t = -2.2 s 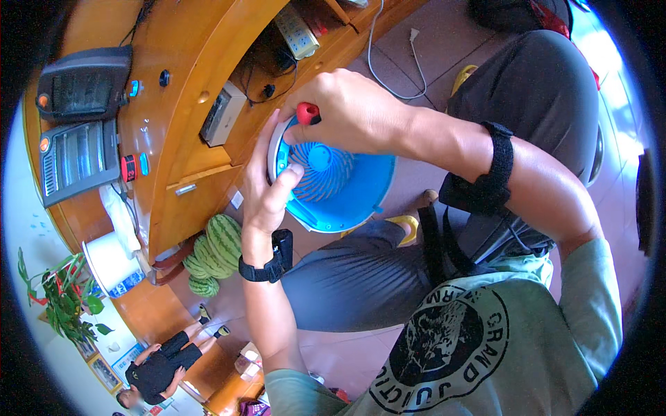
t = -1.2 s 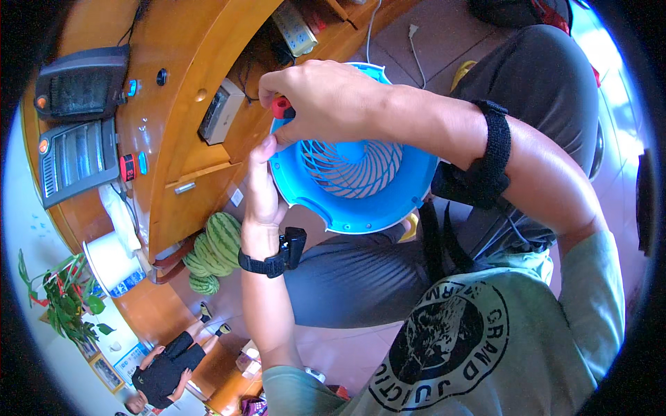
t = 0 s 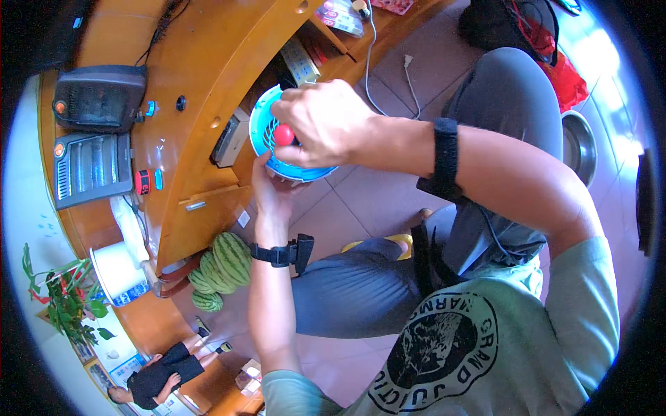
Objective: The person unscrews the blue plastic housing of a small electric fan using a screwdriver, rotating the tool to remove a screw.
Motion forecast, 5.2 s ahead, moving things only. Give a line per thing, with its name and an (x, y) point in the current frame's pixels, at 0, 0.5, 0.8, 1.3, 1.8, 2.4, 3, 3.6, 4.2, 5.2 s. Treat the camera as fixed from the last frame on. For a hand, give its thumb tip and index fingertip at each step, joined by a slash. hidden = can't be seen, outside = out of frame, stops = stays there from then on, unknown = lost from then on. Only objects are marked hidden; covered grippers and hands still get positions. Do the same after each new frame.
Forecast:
blue and white fan housing: (295, 135) (274, 132) (276, 128) (273, 123) (271, 124) (266, 132) (265, 128) (271, 119) (279, 116) (276, 127)
red and dark blue screwdriver: (286, 136) (363, 149) (357, 152) (358, 149) (361, 142) (268, 109) (264, 129) (265, 166) (250, 157) hidden
left hand: (265, 149)/(283, 139) (238, 164)/(252, 144) (248, 163)/(289, 143) (247, 158)/(278, 140) (247, 156)/(278, 140) (247, 154)/(279, 138) (250, 152)/(277, 135) (248, 149)/(275, 131) (247, 152)/(280, 139) (241, 152)/(282, 141)
right hand: (285, 147)/(294, 120) (311, 138)/(330, 147) (319, 137)/(327, 143) (314, 129)/(325, 141) (315, 144)/(334, 147) (244, 135)/(262, 108) (241, 158)/(251, 118) (255, 187)/(253, 154) (245, 176)/(235, 154) (230, 159)/(229, 140)

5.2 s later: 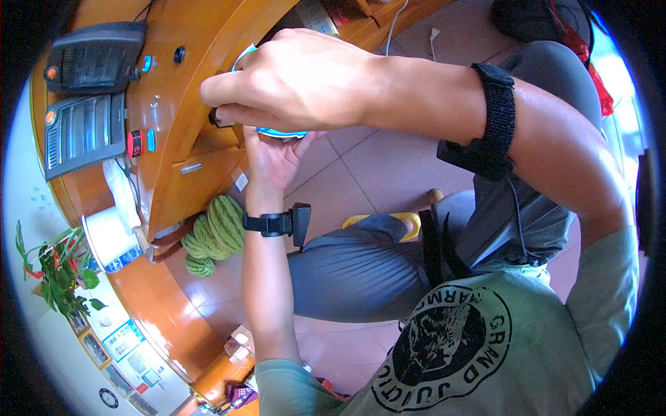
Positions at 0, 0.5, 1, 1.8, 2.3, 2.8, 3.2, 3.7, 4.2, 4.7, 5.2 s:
blue and white fan housing: (286, 85) (284, 86) (278, 88) (276, 100) (283, 89) (279, 91) (283, 88) (280, 99) (277, 91) (281, 94) (275, 95)
red and dark blue screwdriver: hidden hidden hidden (243, 121) hidden hidden hidden hidden (241, 113) (244, 96) hidden
left hand: (245, 111)/(291, 101) (243, 113)/(286, 102) (250, 114)/(285, 101) (257, 115)/(293, 103) (251, 108)/(291, 100) (246, 114)/(284, 103) (252, 114)/(288, 103) (253, 107)/(294, 97) (241, 116)/(280, 102) (249, 114)/(290, 101) (250, 118)/(284, 104)
right hand: (233, 117)/(233, 94) (236, 119)/(238, 98) (244, 129)/(230, 111) (257, 104)/(263, 67) (246, 100)/(245, 65) (257, 104)/(260, 72) (247, 105)/(255, 74) (248, 78)/(253, 43) (238, 114)/(256, 77) (256, 97)/(263, 58) (237, 104)/(240, 74)

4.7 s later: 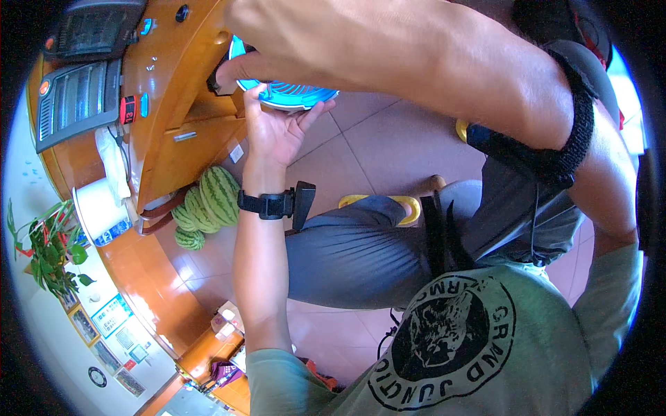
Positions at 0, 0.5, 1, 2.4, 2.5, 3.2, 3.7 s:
blue and white fan housing: (287, 61) (280, 62) (287, 61) (275, 66) (273, 66) (278, 62) (286, 64)
red and dark blue screwdriver: (251, 50) hidden hidden (251, 85) (251, 81) (243, 74) (245, 68)
left hand: (251, 79)/(296, 70) (252, 84)/(289, 72) (246, 77)/(294, 67) (238, 88)/(283, 77) (237, 88)/(282, 78) (230, 87)/(289, 59) (251, 78)/(290, 69)
right hand: (265, 52)/(277, 11) (243, 56)/(249, 25) (256, 68)/(253, 25) (261, 74)/(224, 13) (270, 66)/(234, 4) (274, 81)/(240, 27) (260, 59)/(276, 20)

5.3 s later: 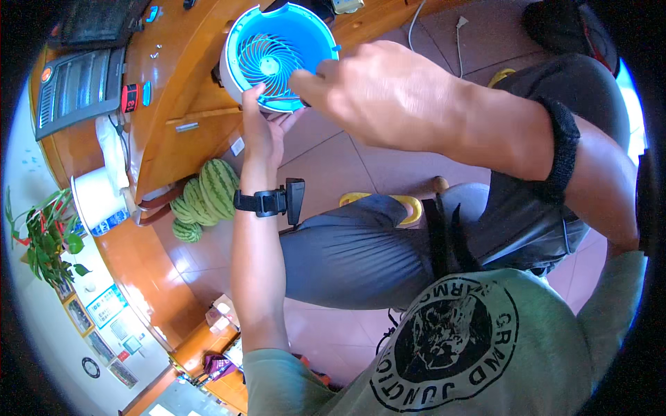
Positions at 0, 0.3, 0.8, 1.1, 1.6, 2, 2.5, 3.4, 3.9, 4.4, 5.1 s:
blue and white fan housing: (279, 58) (281, 59) (280, 58) (279, 61) (332, 47) (335, 38) (319, 37) (306, 34) (294, 40) (315, 37) (340, 64)
red and dark blue screwdriver: (307, 100) (319, 99) (321, 88) (303, 50) (342, 93) (347, 91) (349, 84) (340, 88) (348, 102) (358, 115) (343, 11)
left hand: (258, 82)/(277, 76) (262, 81)/(281, 77) (263, 80)/(280, 75) (257, 83)/(281, 75) (280, 68)/(320, 68) (310, 106)/(303, 72) (305, 103)/(292, 67) (294, 101)/(274, 65) (296, 110)/(265, 64) (327, 109)/(285, 62) (301, 93)/(298, 61)
right hand: (338, 103)/(323, 84) (336, 104)/(347, 105) (342, 99)/(350, 78) (310, 75)/(319, 41) (329, 121)/(333, 102) (329, 117)/(327, 94) (332, 120)/(322, 94) (330, 112)/(334, 97) (338, 119)/(323, 104) (354, 126)/(362, 114) (280, 47)/(307, 41)

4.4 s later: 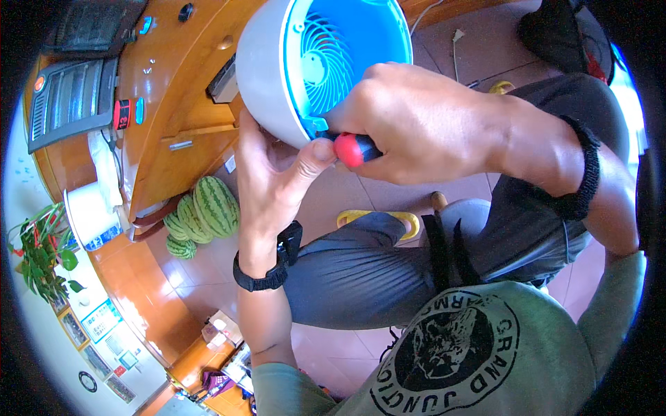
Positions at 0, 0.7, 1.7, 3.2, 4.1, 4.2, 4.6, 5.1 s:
blue and white fan housing: (321, 62) (348, 94) (370, 90) (433, 131) (459, 127) (452, 128) (456, 130) (442, 134)
red and dark blue screwdriver: (364, 146) (359, 40) (383, 101) (329, 41) (383, 23) (373, 28) (338, 21) (400, 57)
left hand: (337, 145)/(287, 87) (305, 124)/(298, 84) (336, 136)/(295, 69) (361, 107)/(387, 117) (385, 104)/(405, 121) (386, 103)/(407, 121) (380, 104)/(406, 125) (372, 107)/(402, 127)
right hand: (361, 158)/(368, 144) (292, 82)/(317, 70) (298, 79)/(323, 101) outside outside outside (337, 30)/outside outside

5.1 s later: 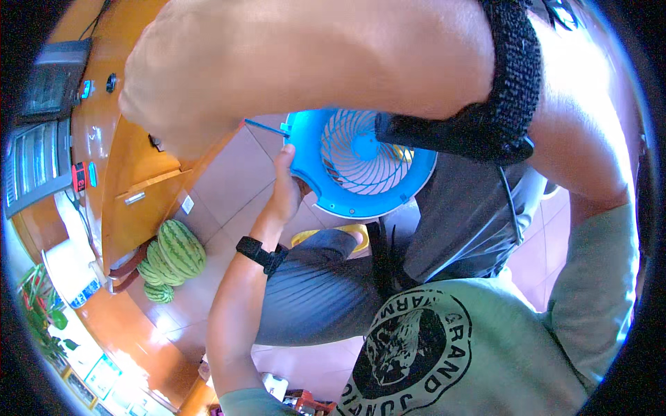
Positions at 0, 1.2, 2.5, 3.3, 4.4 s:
blue and white fan housing: (361, 148) (356, 146) (364, 139) (374, 137) (374, 138)
red and dark blue screwdriver: (241, 120) (232, 107) (238, 103) (233, 110) (235, 101)
left hand: (286, 138)/(322, 148) (286, 137)/(323, 145) (292, 133)/(328, 137) (296, 132)/(335, 141) (298, 135)/(333, 139)
right hand: (243, 1)/(193, 41) (198, 99)/(203, 64) (198, 98)/(184, 62) (290, 36)/(243, 11) (361, 14)/outside

